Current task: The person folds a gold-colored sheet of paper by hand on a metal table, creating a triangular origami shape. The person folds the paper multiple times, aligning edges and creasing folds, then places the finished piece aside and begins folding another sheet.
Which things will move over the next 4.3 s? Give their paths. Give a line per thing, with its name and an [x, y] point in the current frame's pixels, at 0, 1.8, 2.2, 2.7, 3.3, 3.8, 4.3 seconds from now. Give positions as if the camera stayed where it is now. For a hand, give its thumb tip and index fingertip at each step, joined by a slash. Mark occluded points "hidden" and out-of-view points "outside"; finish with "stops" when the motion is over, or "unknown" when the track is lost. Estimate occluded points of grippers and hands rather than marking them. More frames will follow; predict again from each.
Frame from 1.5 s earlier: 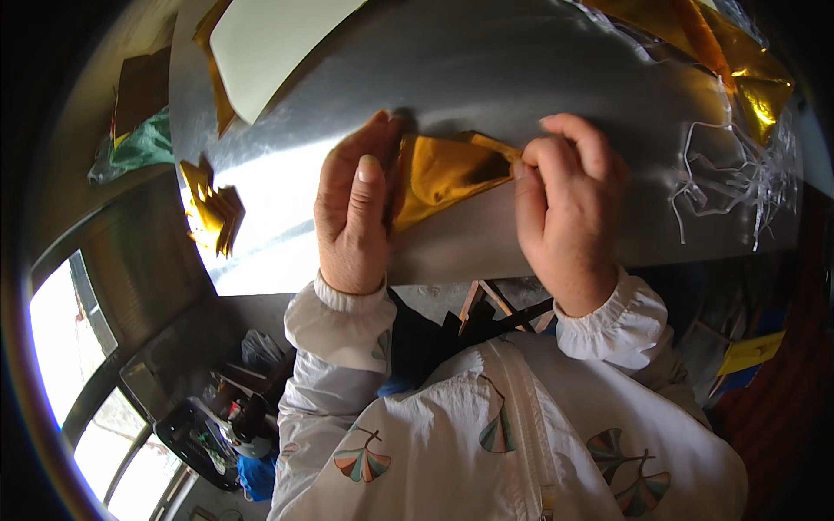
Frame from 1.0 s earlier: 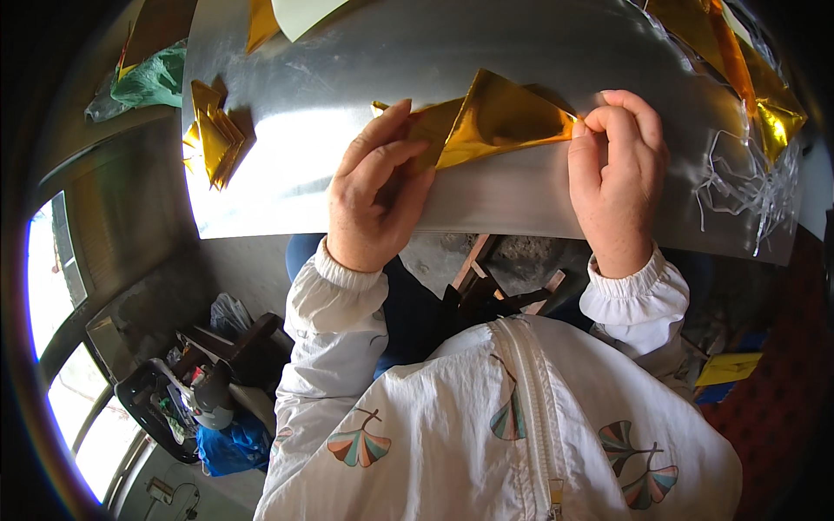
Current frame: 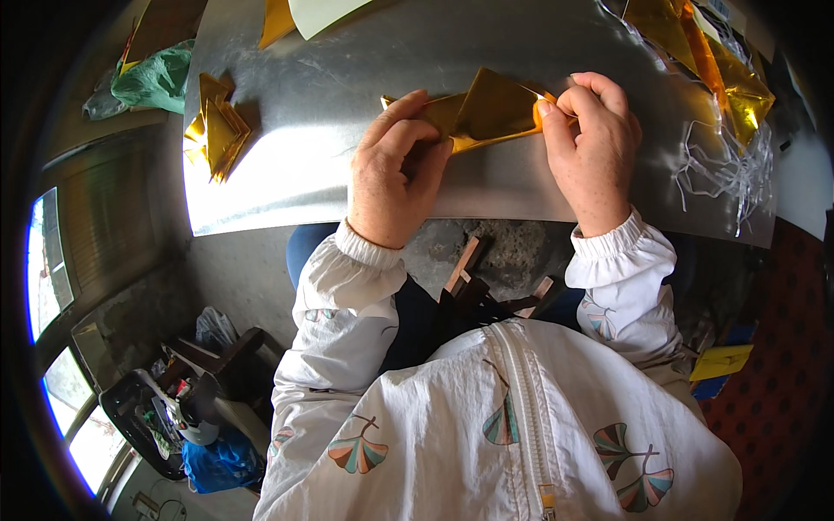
folded gold foil paper: [480, 112] [480, 114] [482, 114] [488, 108] [500, 107] [497, 105] [487, 105]
left hand: [440, 146]/[434, 136] [424, 142]/[438, 126] [469, 225]/[467, 133] [448, 253]/[480, 141] [480, 239]/[519, 142] [503, 235]/[499, 123] [458, 229]/[448, 138]
right hand: [544, 105]/[558, 113] [552, 107]/[559, 101] [552, 108]/[559, 102] [553, 108]/[558, 101] [548, 110]/[562, 91] [571, 113]/[591, 79] [562, 114]/[572, 80]

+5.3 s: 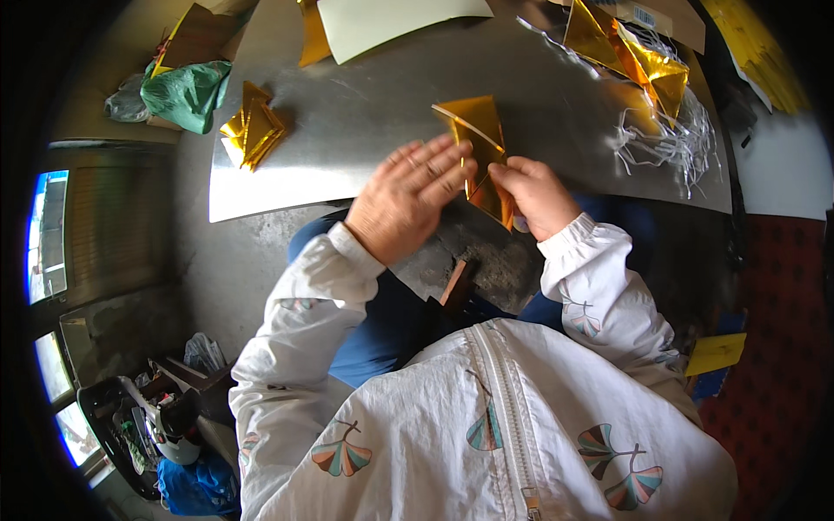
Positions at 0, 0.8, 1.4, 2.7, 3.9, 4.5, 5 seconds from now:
folded gold foil paper: [483, 156] [475, 154] [467, 141] [463, 135] [462, 143] stops
left hand: [430, 190]/[471, 157] [470, 199]/[473, 179] [448, 197]/[440, 179] [480, 213]/[474, 174] [507, 227]/[487, 180] [503, 231]/[489, 179] [502, 223]/[486, 170]
right hand: [488, 163]/[486, 181] [509, 190]/[493, 176] [498, 166]/[501, 164] [491, 157]/[494, 148] [488, 143]/[493, 148] [464, 117]/[496, 128] [504, 167]/[506, 168]

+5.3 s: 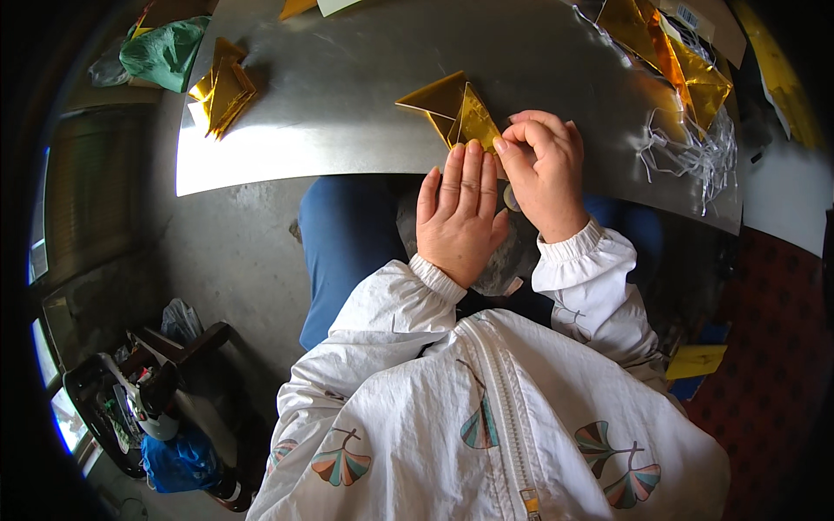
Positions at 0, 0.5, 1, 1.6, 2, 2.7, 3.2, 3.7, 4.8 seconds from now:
folded gold foil paper: [459, 115] [456, 115] [459, 113] [451, 109] [452, 119] [451, 124] [443, 123] [427, 126] [434, 132]
left hand: [499, 209]/[486, 151] [494, 213]/[483, 155] [492, 216]/[481, 154] [484, 228]/[472, 169] [449, 207]/[441, 194] [459, 179]/[459, 177] [454, 178]/[460, 187] [453, 175]/[461, 191] [436, 134]/[416, 88]
right hand: [499, 138]/[508, 142] [495, 141]/[510, 147] [497, 141]/[516, 143] [482, 162]/[474, 126] [483, 166]/[474, 131] [481, 169]/[474, 135] [469, 168]/[469, 130] [458, 149]/[458, 103] [458, 142]/[451, 100]

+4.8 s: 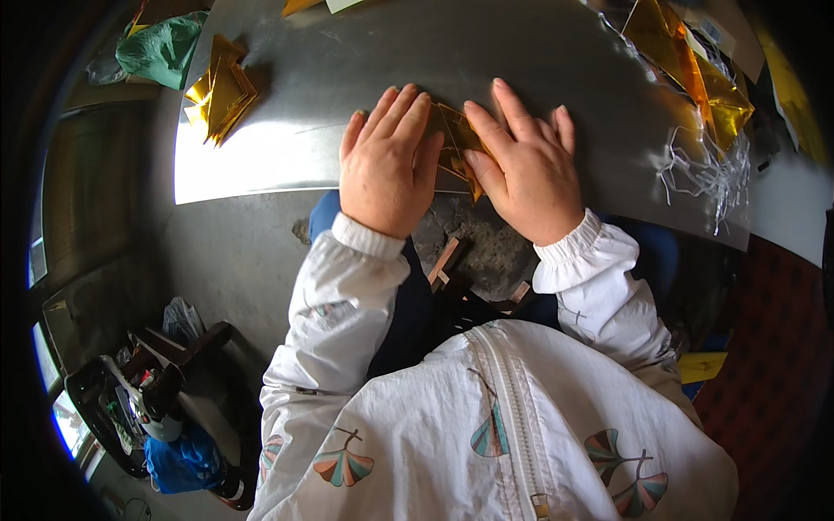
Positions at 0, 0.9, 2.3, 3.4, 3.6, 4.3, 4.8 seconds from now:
folded gold foil paper: [452, 143] [471, 150] [472, 135] [465, 137] [454, 156] [521, 204] [516, 207]
left hand: [454, 146]/[433, 95] [433, 144]/[432, 135] [426, 140]/[431, 128] [478, 172]/[480, 157] [460, 176]/[473, 174] [474, 242]/[499, 232] [445, 224]/[474, 221]
right hand: [476, 154]/[470, 109] [494, 141]/[486, 136] [489, 144]/[497, 127] [497, 141]/[512, 137] [499, 177]/[508, 164] [563, 205]/[542, 201] [548, 220]/[527, 210]

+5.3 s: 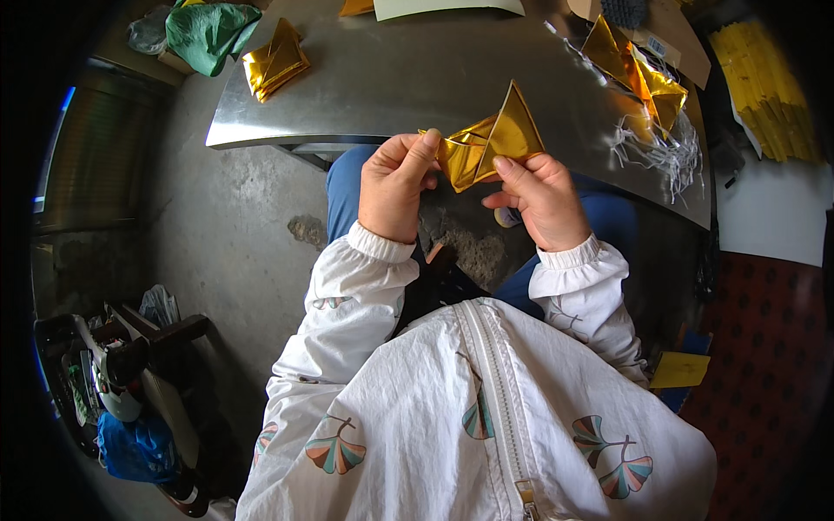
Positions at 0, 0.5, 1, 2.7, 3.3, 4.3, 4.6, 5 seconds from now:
folded gold foil paper: [486, 145] [490, 151] [489, 155] [475, 171] [480, 146] [491, 130] [480, 142] [472, 140]
left hand: [428, 134]/[437, 145] [447, 145]/[448, 153] [441, 140]/[443, 156] [423, 134]/[433, 156] [440, 113]/[447, 133] [503, 146]/[502, 108] [483, 112]/[496, 93] [481, 95]/[481, 89]
right hand: [501, 156]/[485, 151] [504, 158]/[486, 152] [486, 168]/[473, 151] [469, 183]/[459, 165] [474, 158]/[466, 148] [487, 162]/[495, 134] [488, 170]/[491, 134] [483, 172]/[492, 129]

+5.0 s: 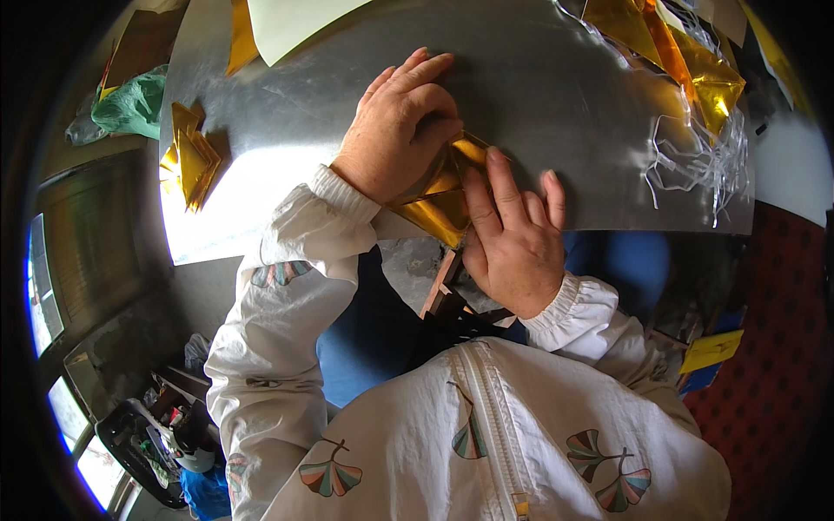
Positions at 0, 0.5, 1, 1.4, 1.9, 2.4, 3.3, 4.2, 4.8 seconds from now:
folded gold foil paper: [447, 195] [444, 199] [443, 198] [438, 201] [436, 185] [504, 185] [457, 237] [474, 149] [462, 167]
left hand: [446, 121]/[444, 113] [451, 128]/[455, 123] [448, 127]/[435, 119] [450, 120]/[429, 113] [372, 121]/[359, 102] [369, 239]/[368, 211] [393, 236]/[402, 249] [384, 230]/[375, 221] [498, 261]/[463, 191]
right hand: [472, 231]/[471, 174] [472, 232]/[468, 176] [468, 231]/[467, 176] [476, 189]/[463, 156] [445, 230]/[464, 148] [488, 205]/[469, 201] [474, 235]/[450, 221] [489, 181]/[488, 150] [487, 192]/[483, 138]

